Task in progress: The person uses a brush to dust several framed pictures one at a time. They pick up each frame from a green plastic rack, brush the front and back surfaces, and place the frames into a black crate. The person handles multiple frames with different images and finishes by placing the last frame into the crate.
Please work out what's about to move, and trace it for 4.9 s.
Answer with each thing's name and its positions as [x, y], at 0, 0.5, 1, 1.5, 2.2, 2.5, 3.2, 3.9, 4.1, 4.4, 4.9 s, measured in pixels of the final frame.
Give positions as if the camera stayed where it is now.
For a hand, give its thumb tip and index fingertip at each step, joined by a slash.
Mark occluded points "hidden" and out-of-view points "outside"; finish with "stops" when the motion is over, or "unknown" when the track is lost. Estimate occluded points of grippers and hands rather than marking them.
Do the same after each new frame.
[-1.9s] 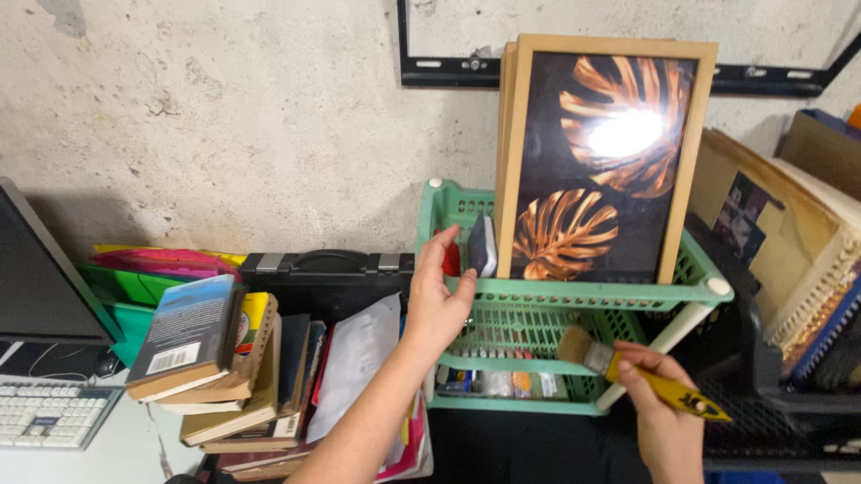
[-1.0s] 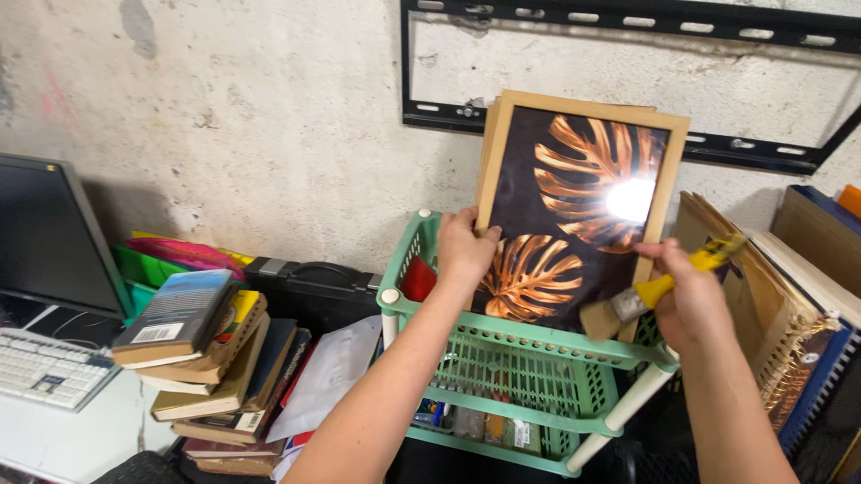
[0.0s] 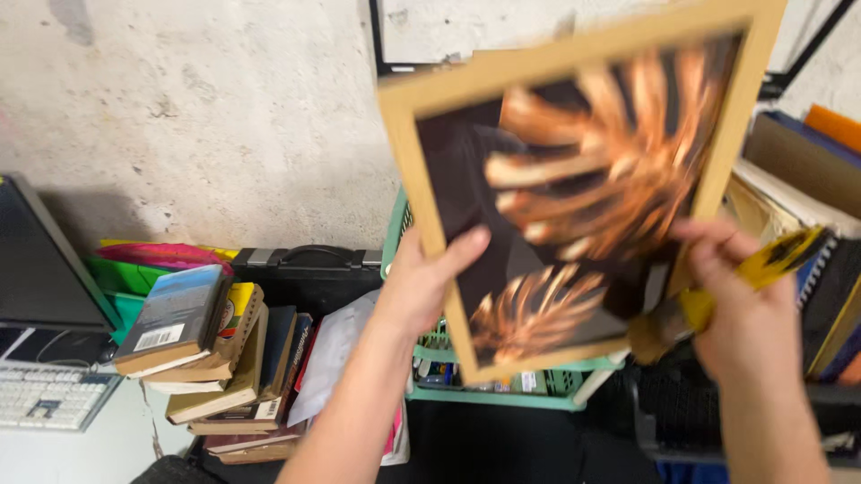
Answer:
yellow-handled paintbrush: [713, 296] [664, 468] outside outside outside outside outside [491, 451] [519, 426] [553, 430] outside
framed copper leaf picture: [572, 202] [546, 421] [556, 468] [543, 478] [549, 483] outside [546, 481] [538, 482] [529, 482] [524, 482] [531, 481]
left hand: [479, 242]/[482, 220] [481, 398]/[485, 376] [549, 454]/[525, 430] [497, 471]/[480, 439] [490, 472]/[476, 441] [487, 477]/[473, 447] [452, 456]/[480, 446] [475, 480]/[470, 456] outside/[466, 456] stops
right hand: [700, 245]/[687, 235] [651, 418]/[651, 405] outside outside outside outside outside [494, 459]/[491, 445] [522, 437]/[520, 427] [558, 437]/[558, 427] outside

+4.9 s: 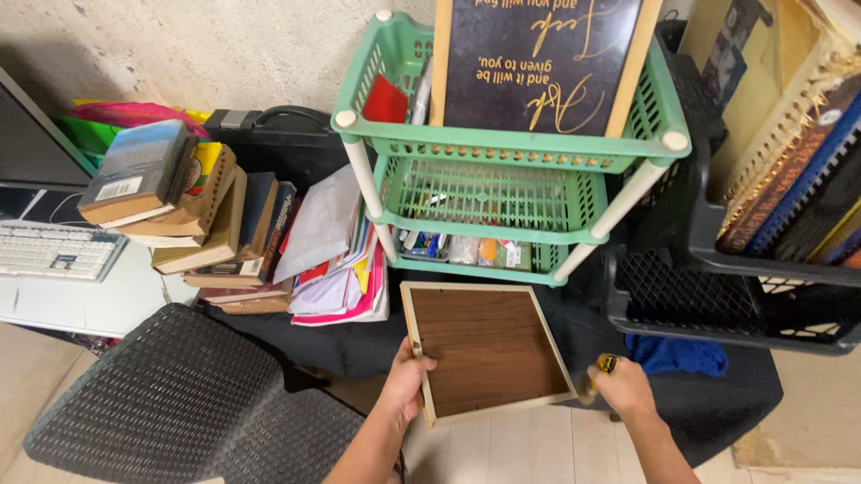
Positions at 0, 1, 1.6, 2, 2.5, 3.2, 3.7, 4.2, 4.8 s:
yellow-handled paintbrush: [599, 376] [622, 438] [598, 424] [548, 413] [448, 289] [494, 300] [549, 344] [535, 399] [509, 414]
framed copper leaf picture: [484, 348] [516, 371] [502, 345] [491, 342] [479, 339] [462, 344] [461, 340] [462, 339] [455, 336]
left hand: [434, 366]/[429, 331] [497, 371]/[526, 359] [443, 334]/[423, 300] [422, 342]/[451, 333] [409, 342]/[440, 335] [410, 365]/[410, 336] [409, 355]/[409, 329] [412, 349]/[411, 326] [412, 343]/[412, 324]
right hand: [594, 373]/[597, 380] [634, 439]/[626, 435] [608, 426]/[597, 418] [554, 425]/[544, 408] [445, 303]/[445, 286] [495, 311]/[499, 302] [546, 355]/[549, 342] [540, 405]/[539, 396] [504, 426]/[508, 409]

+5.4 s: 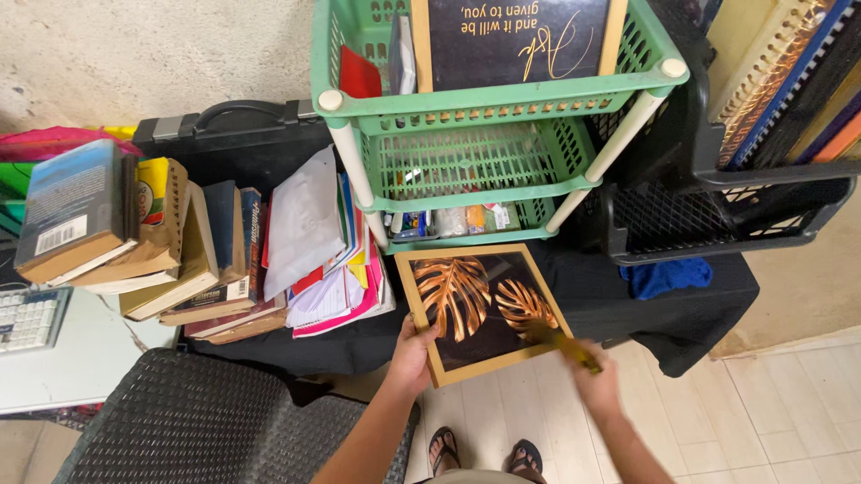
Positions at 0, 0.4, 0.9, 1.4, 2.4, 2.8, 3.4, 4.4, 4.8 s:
yellow-handled paintbrush: [562, 344] [499, 370] [456, 311] [509, 276] [483, 362] [512, 309] [495, 310] [459, 342] [544, 365]
framed copper leaf picture: [482, 311] [482, 309] [490, 313] [483, 316] [483, 313] [483, 313] [487, 316] [488, 313] [500, 311]
left hand: [435, 326]/[430, 309] [417, 311]/[432, 305] [414, 309]/[450, 302] [442, 340]/[436, 316] [435, 340]/[430, 316] [435, 339]/[431, 317] [437, 339]/[431, 317] [402, 311]/[438, 305] [463, 321]/[448, 312]
right hand: [562, 355]/[562, 340] [503, 383]/[498, 367] [453, 324]/[450, 305] [510, 287]/[510, 275] [488, 373]/[483, 354] [513, 323]/[510, 316] [497, 323]/[499, 307] [461, 362]/[460, 342] [549, 392]/[546, 371]

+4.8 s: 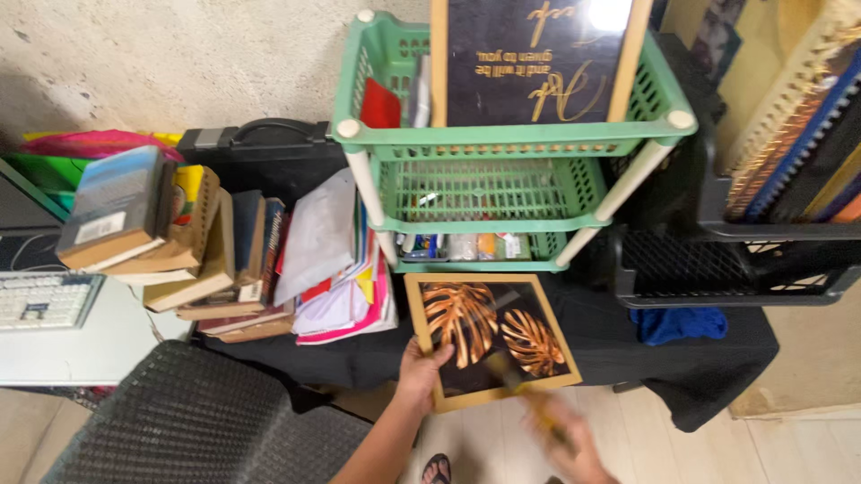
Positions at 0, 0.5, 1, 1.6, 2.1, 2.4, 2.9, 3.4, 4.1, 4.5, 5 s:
yellow-handled paintbrush: [529, 397] [580, 371] [742, 413] [822, 441] outside outside outside outside outside outside outside
framed copper leaf picture: [490, 337] [527, 383] [566, 382] [657, 384] [747, 384] [796, 380] [756, 400] [765, 390] outside outside [808, 392]
left hand: [452, 345]/[439, 334] [480, 412]/[471, 393] [515, 436]/[500, 417] [594, 441]/[576, 410] [622, 370]/[620, 361] [677, 288]/[687, 312] [674, 419]/[662, 428] [717, 416]/[707, 401] outside/[857, 381] outside/[859, 414] [698, 377]/[705, 381]
right hand: [532, 426]/[530, 404] [578, 390]/[578, 364] [737, 422]/[736, 406] [799, 415]/[791, 381] outside outside [843, 451]/[841, 439] [842, 426]/[816, 417] outside outside outside

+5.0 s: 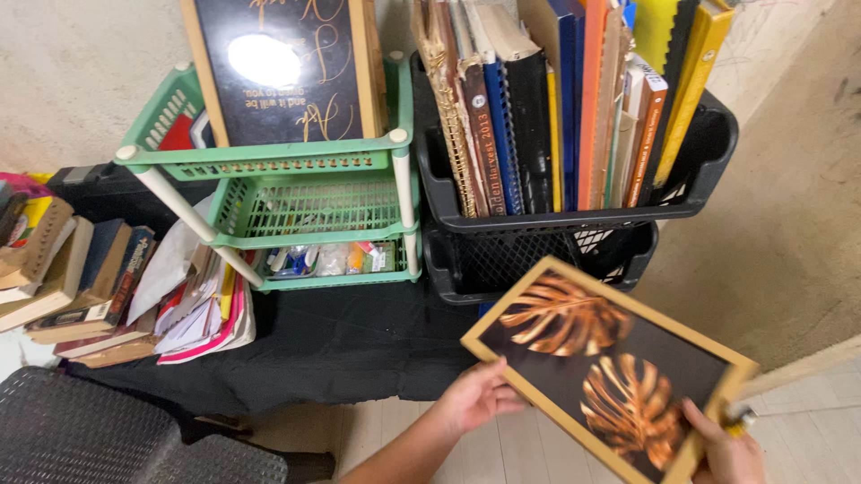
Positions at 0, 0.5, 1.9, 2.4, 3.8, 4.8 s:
yellow-handled paintbrush: [733, 430] [638, 353] [592, 323] [637, 367] [566, 261] [558, 265]
framed copper leaf picture: [605, 370] [553, 295] [535, 265] [552, 292] [523, 269] [509, 269]
left hand: [499, 359]/[515, 364] [486, 324]/[497, 323] [473, 264]/[483, 261] [490, 327]/[498, 320] [481, 293]/[468, 290] [463, 294]/[462, 290]
right hand: [693, 401]/[694, 399] [674, 288]/[631, 303] [605, 278]/[600, 278] [644, 322]/[640, 322] [556, 276]/[569, 267] [556, 280]/[565, 263]

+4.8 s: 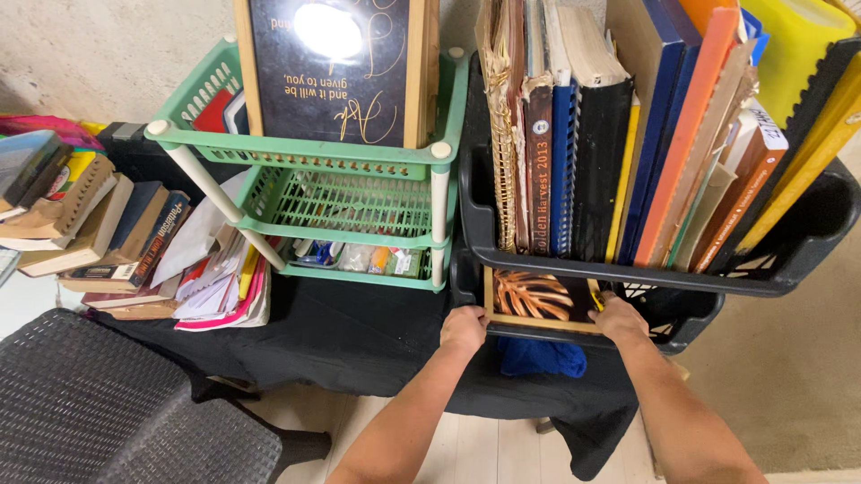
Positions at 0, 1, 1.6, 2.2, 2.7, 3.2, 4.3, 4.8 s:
yellow-handled paintbrush: [596, 298] [602, 302] [541, 337] [365, 303] [343, 199] [400, 162] [397, 141] [418, 257]
framed Bible verse picture: [332, 65] [332, 65] [332, 65] [332, 65] [332, 65] [341, 36] outside [289, 156]
left hand: [487, 318]/[486, 312] [484, 319]/[484, 320] [461, 340]/[462, 325] [293, 309]/[295, 300] [217, 192]/[226, 178] [270, 131]/[267, 98] [157, 13]/outside [109, 138]/[130, 96]
right hand: [591, 315]/[604, 297] [586, 314]/[601, 294] [522, 331]/[530, 315] [362, 294]/[366, 292] [361, 144]/[357, 164] [416, 79]/[415, 93] [397, 63]/[406, 68] [430, 203]/[432, 203]

